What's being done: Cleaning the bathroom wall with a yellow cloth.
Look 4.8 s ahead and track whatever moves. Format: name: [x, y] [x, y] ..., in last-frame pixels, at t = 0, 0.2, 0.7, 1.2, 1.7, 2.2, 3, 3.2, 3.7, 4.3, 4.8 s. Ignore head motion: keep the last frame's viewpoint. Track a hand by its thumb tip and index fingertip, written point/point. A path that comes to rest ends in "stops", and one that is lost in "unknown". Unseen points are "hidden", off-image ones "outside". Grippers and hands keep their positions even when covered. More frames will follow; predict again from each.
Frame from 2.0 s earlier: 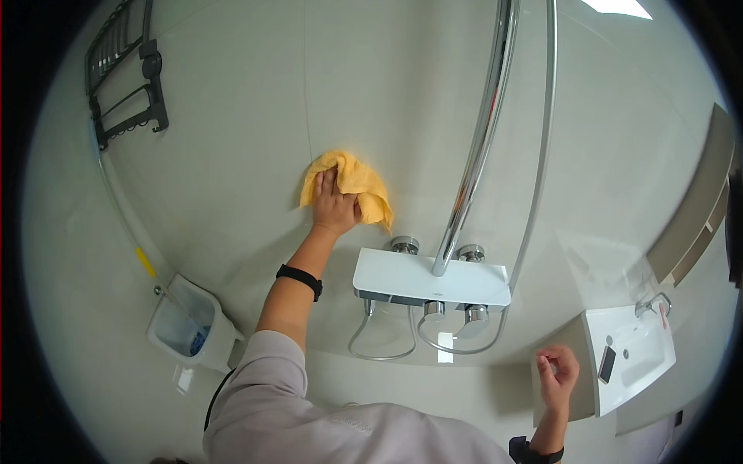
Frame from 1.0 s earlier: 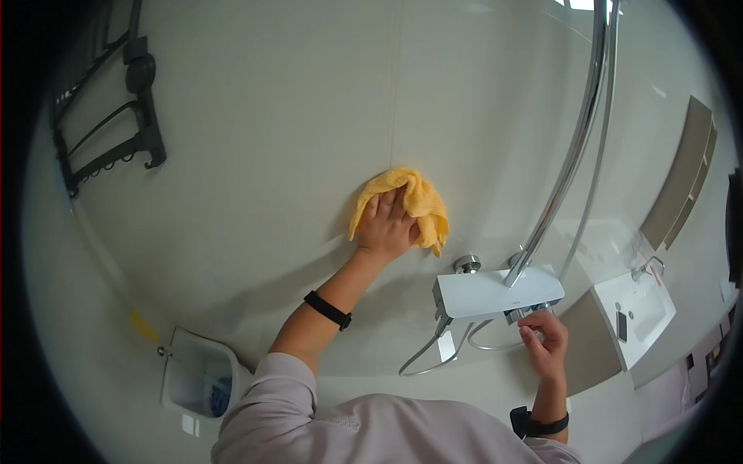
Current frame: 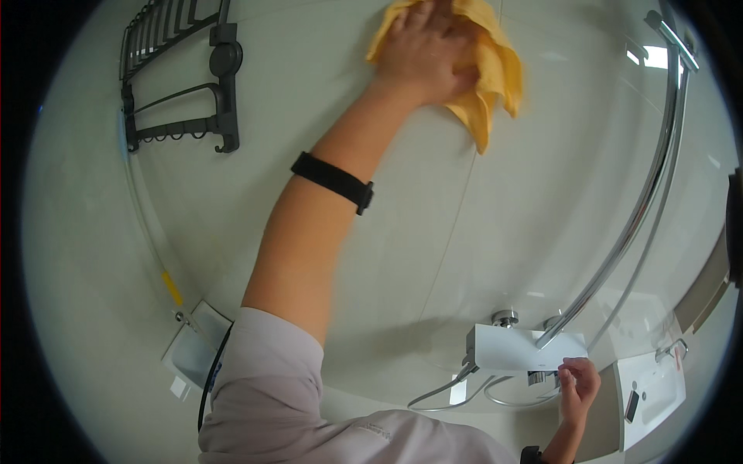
yellow cloth: [455, 51] [387, 46] [349, 49] [450, 168] [407, 254] [394, 233] [482, 96] [433, 56] [300, 51] [288, 149] [419, 166]
left hand: [477, 70]/[468, 25] [393, 53]/[389, 12] [377, 54]/[359, 19] [473, 194]/[473, 162] [421, 266]/[425, 243] [375, 241]/[399, 225] [263, 305]/[254, 275] [274, 303]/[266, 273] [279, 302]/[271, 274] [288, 311]/[283, 282] [287, 309]/[285, 280]
right hand: [562, 367]/[565, 361] [559, 367]/[563, 361] [537, 359]/[540, 353] [494, 342]/[494, 331] [433, 333]/[427, 310] [406, 241]/[431, 221] [438, 61]/[493, 54] [385, 30]/[434, 8] [259, 51]/[279, 15] [261, 164]/[265, 134] [382, 167]/[403, 148]

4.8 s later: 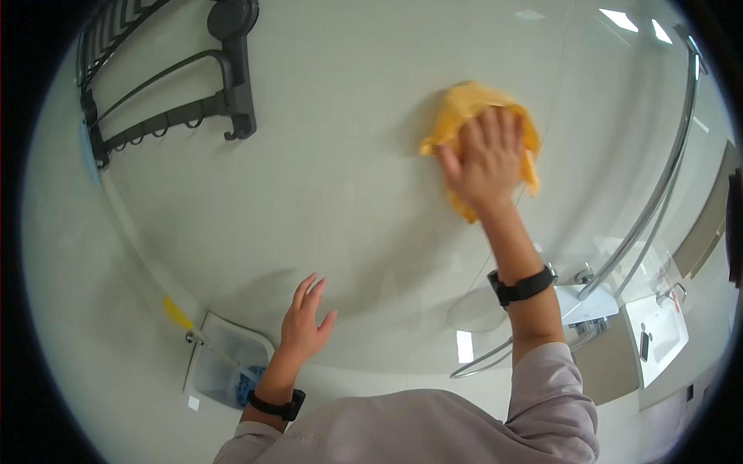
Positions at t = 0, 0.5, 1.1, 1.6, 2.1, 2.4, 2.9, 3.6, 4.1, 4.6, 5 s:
yellow cloth: [483, 139] [443, 154] [432, 254] [528, 115] [454, 251] [447, 184] [315, 152] [283, 168] [291, 194] [290, 192] [326, 195]
left hand: [332, 311]/[325, 279] [318, 321]/[309, 291] [355, 319]/[352, 289] [347, 324]/[342, 295] [341, 352]/[333, 325] [315, 355]/[303, 328] [269, 339]/[263, 313] [257, 327]/[249, 302] [232, 283]/[224, 258] [228, 285]/[224, 265] [246, 276]/[243, 257]
right hand: [441, 140]/[463, 119] [391, 153]/[424, 140] [404, 262]/[407, 252] [482, 91]/[513, 83] [421, 257]/[435, 239] [405, 188]/[429, 168] [281, 159]/[303, 136] [258, 184]/[262, 161] [271, 210]/[272, 194] [262, 204]/[272, 183] [293, 203]/[300, 184]

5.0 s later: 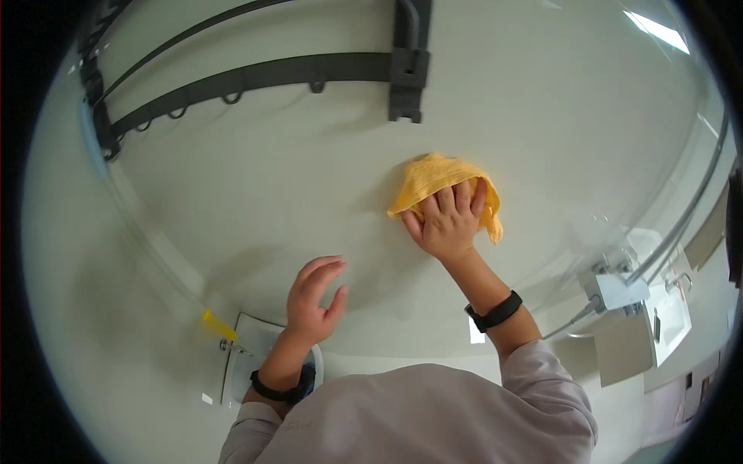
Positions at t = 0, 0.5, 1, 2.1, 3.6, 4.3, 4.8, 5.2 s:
yellow cloth: [447, 191] [359, 136] [289, 138] [282, 140] [259, 170] [180, 173] [158, 166] [148, 171]
left hand: [343, 286]/[343, 265] [305, 299]/[301, 281] [294, 302]/[291, 285] [250, 153]/[248, 142] [291, 156]/[262, 120] [202, 151]/[166, 131] [173, 147]/[150, 123] [152, 148]/[129, 134]
right hand: [403, 199]/[416, 178] [314, 155]/[330, 131] [266, 168]/[264, 139] [266, 177]/[254, 140] [459, 215]/[451, 202] [447, 228]/[439, 215] [419, 222]/[407, 209] [426, 221]/[418, 209]

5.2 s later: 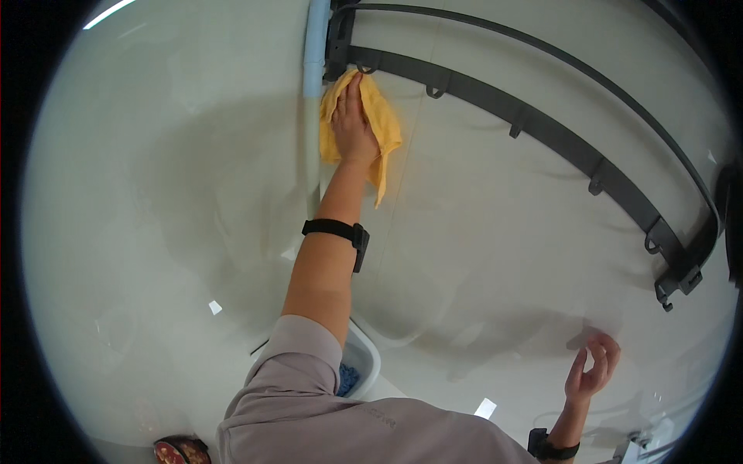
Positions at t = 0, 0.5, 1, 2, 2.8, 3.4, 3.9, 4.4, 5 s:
yellow cloth: [359, 123] [346, 148] [366, 214] [368, 259] [406, 246] [488, 230] [462, 335] [564, 279] [530, 359]
left hand: [375, 103]/[359, 70] [364, 125]/[333, 102] [374, 179]/[345, 167] [361, 235]/[343, 229] [432, 228]/[395, 206] [519, 225]/[489, 183] [482, 350]/[491, 338] [592, 301]/[600, 261] [541, 373]/[553, 356]
right hand: [585, 349]/[590, 338] [587, 371]/[592, 359] [581, 377]/[586, 366] [577, 376]/[581, 366] [588, 389]/[593, 378] [590, 405]/[597, 395] [589, 419]/[595, 410] [594, 436]/[600, 430] [584, 441]/[590, 436]

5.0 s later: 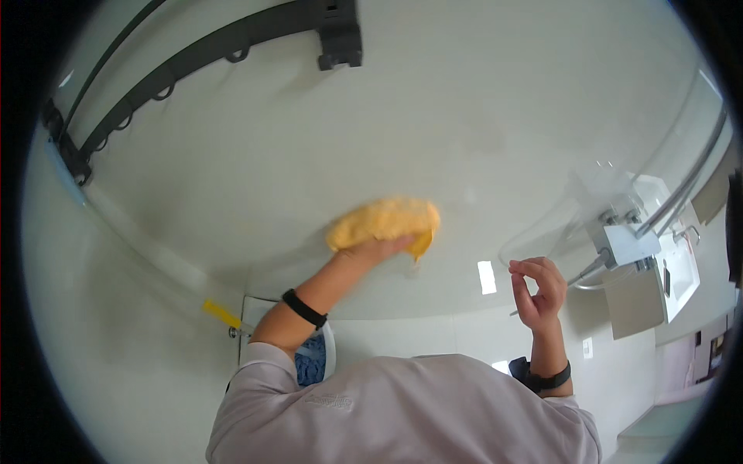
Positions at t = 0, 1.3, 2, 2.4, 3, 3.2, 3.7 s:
yellow cloth: [388, 225] [450, 125] [462, 253] [501, 281] [459, 319] [451, 306] [537, 283]
left hand: [414, 230]/[411, 206] [495, 129]/[487, 83] [483, 260]/[489, 251] [479, 260]/[483, 247] [456, 312]/[461, 300] [450, 303]/[447, 292] [433, 322]/[428, 308]
right hand: [519, 269]/[517, 262] [544, 292]/[545, 283] [536, 332]/[538, 322] [511, 317]/[517, 300] [451, 332]/[461, 313] [471, 326]/[471, 319] [554, 286]/[537, 257]

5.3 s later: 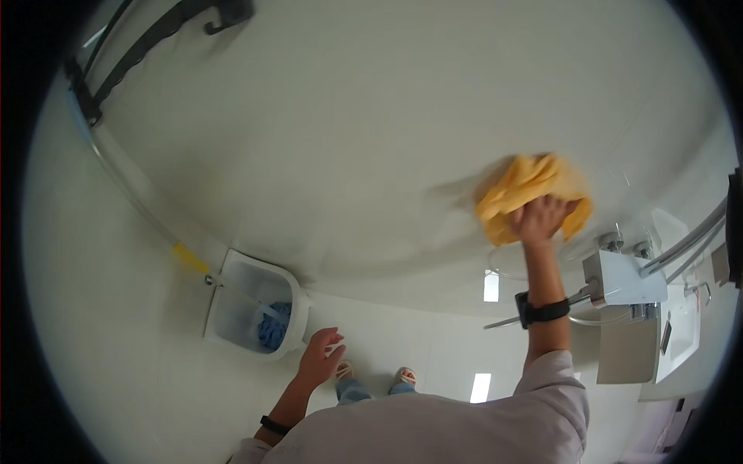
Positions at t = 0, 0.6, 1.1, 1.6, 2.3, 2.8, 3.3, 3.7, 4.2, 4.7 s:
yellow cloth: [533, 197] [491, 214] [520, 105] [475, 214] [457, 163] [435, 255] [461, 184] [452, 227] [461, 245] [479, 241]
left hand: [343, 346]/[336, 328] [351, 334]/[344, 313] [322, 332]/[312, 312] [350, 337]/[345, 319] [343, 341]/[339, 326] [353, 339]/[349, 321] [324, 352]/[320, 337] [344, 339]/[341, 322] [375, 316]/[374, 306] [357, 305]/[352, 295]
right hand: [509, 192]/[527, 162] [464, 213]/[478, 190] [484, 80]/[518, 60] [451, 211]/[457, 202] [425, 156]/[451, 132] [443, 243]/[428, 235] [433, 177]/[465, 148] [428, 228]/[443, 208] [444, 242]/[462, 228] [469, 228]/[497, 215]

